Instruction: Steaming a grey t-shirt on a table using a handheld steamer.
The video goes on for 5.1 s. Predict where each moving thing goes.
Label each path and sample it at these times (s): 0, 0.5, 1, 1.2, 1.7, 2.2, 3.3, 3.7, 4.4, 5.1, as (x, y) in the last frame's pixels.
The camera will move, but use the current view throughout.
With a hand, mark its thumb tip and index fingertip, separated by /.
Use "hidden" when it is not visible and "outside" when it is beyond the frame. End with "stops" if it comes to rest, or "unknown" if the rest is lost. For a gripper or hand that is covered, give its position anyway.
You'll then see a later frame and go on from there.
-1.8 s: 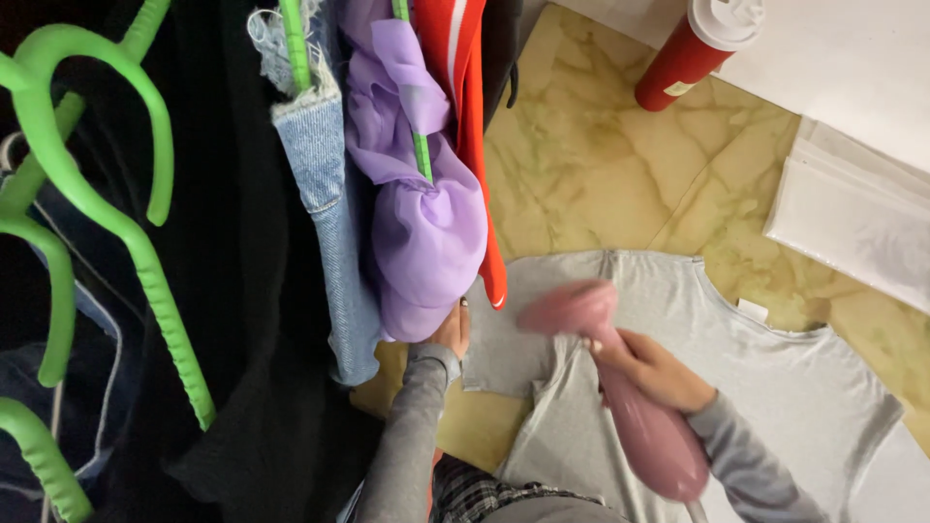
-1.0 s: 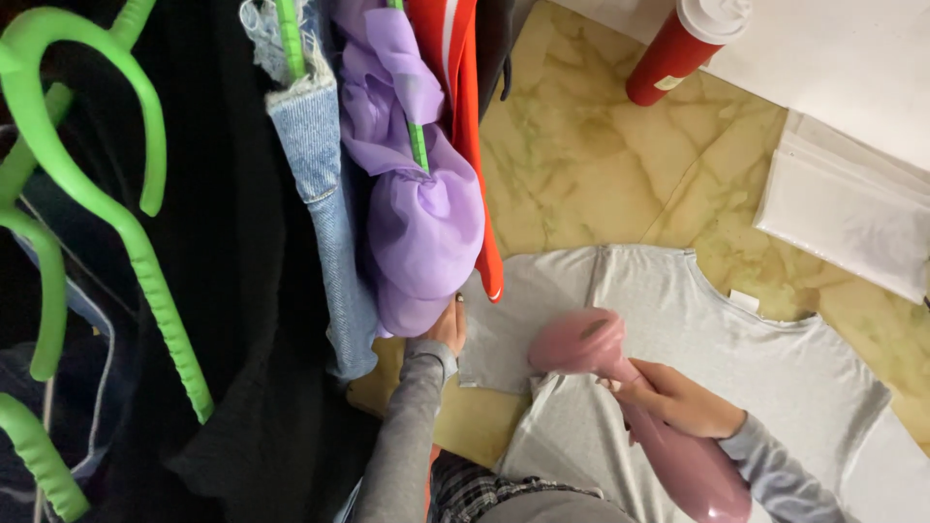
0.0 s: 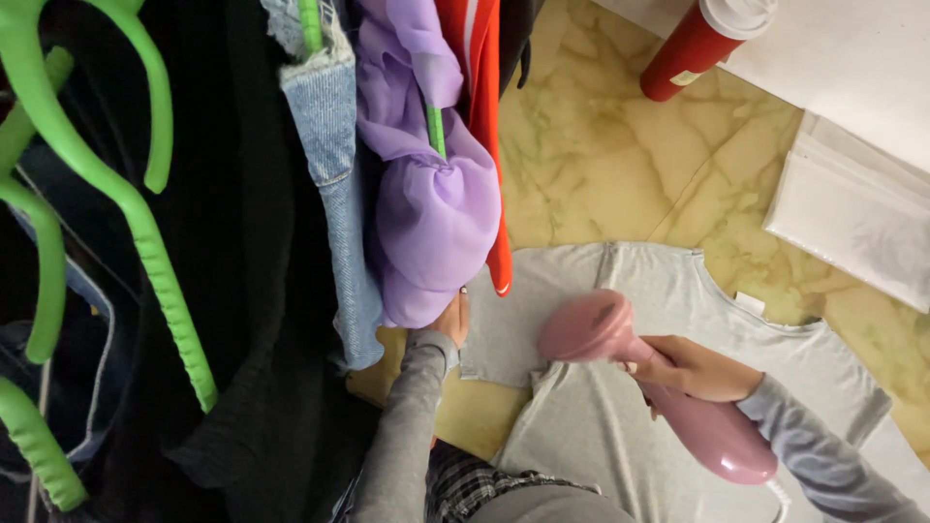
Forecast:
pink handheld steamer: (666, 385) (612, 367) (648, 381) (597, 372) (660, 391) (590, 371) (645, 391) (585, 357) (602, 399) (563, 351)
right hand: (627, 373)/(633, 383) (566, 358)/(580, 357) (597, 375)/(613, 383) (552, 368)/(568, 365) (615, 393)/(632, 395) (551, 373)/(560, 370) (599, 393)/(610, 394) (553, 334)/(551, 327) (567, 385)/(556, 378) (526, 319)/(526, 313)

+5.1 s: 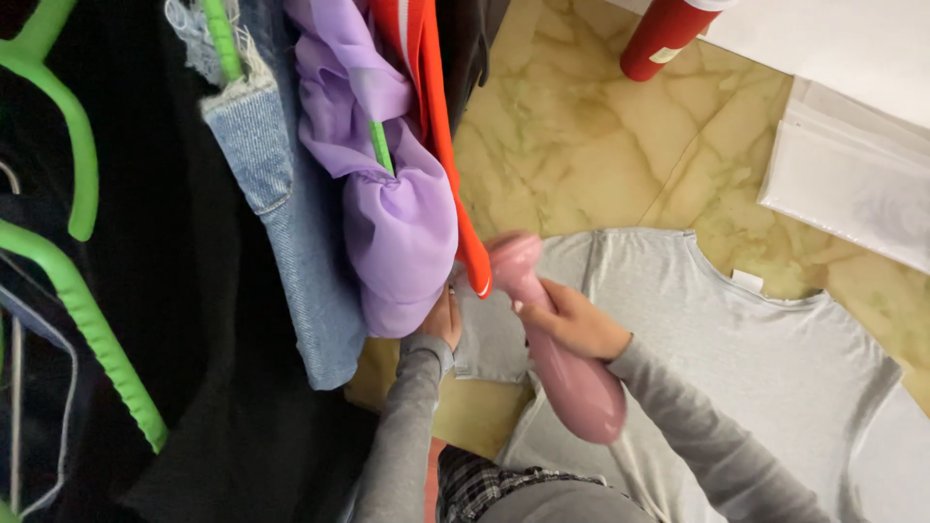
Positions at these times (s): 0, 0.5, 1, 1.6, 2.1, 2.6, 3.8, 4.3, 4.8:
pink handheld steamer: (557, 341) (593, 401) (549, 337) (589, 391) (584, 374) (612, 389) (635, 329) (642, 415) (605, 339)
left hand: (453, 290)/(445, 266) (458, 289)/(448, 263) (452, 293)/(444, 264) (455, 292)/(447, 268) (455, 293)/(446, 266) (456, 291)/(447, 264) (468, 303)/(445, 262) stops
right hand: (516, 313)/(518, 306) (548, 388)/(547, 380) (503, 311)/(508, 311) (556, 357)/(550, 346) (548, 336)/(550, 338) (578, 349)/(576, 354) (597, 293)/(590, 304) (605, 372)/(599, 378) (572, 303)/(574, 313)

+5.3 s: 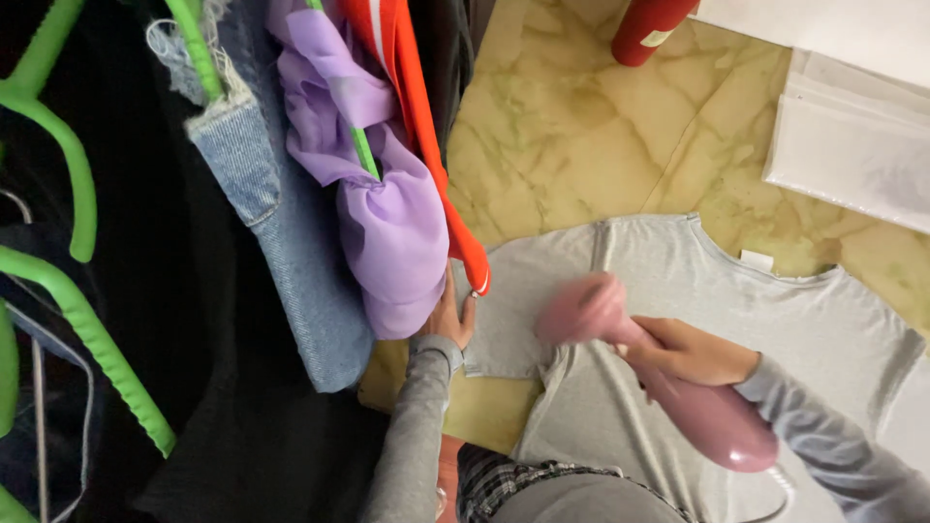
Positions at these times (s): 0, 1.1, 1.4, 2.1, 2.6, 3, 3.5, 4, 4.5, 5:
pink handheld steamer: (666, 375) (650, 374) (586, 367) (588, 374) (647, 389) (590, 373) (630, 379) (654, 380) (581, 346) (643, 366)
right hand: (621, 360)/(618, 366) (606, 367)/(611, 366) (538, 366)/(550, 360) (542, 373)/(550, 367) (599, 386)/(611, 381) (548, 376)/(560, 373) (583, 374)/(592, 369) (608, 368)/(614, 368) (537, 329)/(544, 331) (600, 349)/(604, 354)

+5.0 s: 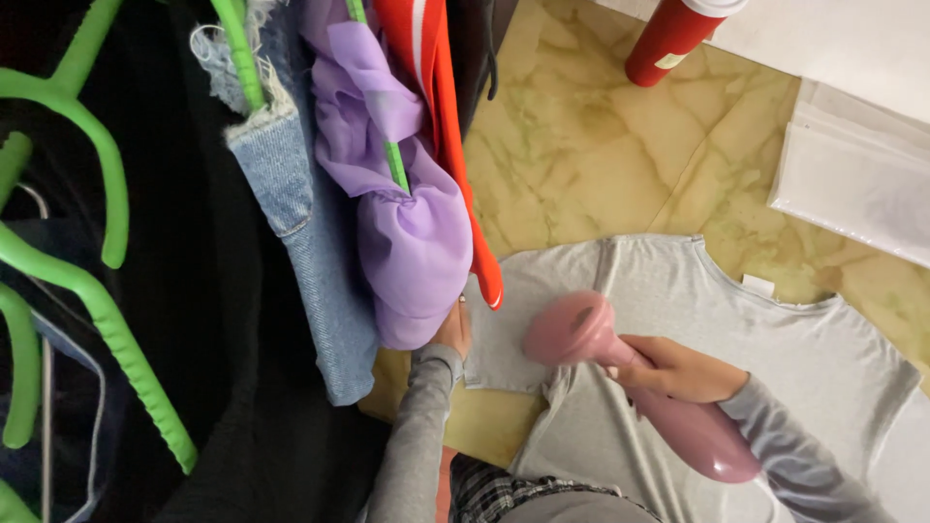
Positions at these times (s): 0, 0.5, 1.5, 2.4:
pink handheld steamer: (651, 388) (574, 337) (571, 355) (605, 334)
right hand: (608, 369)/(611, 373) (534, 310)/(538, 313) (532, 321)/(534, 325) (571, 294)/(570, 302)

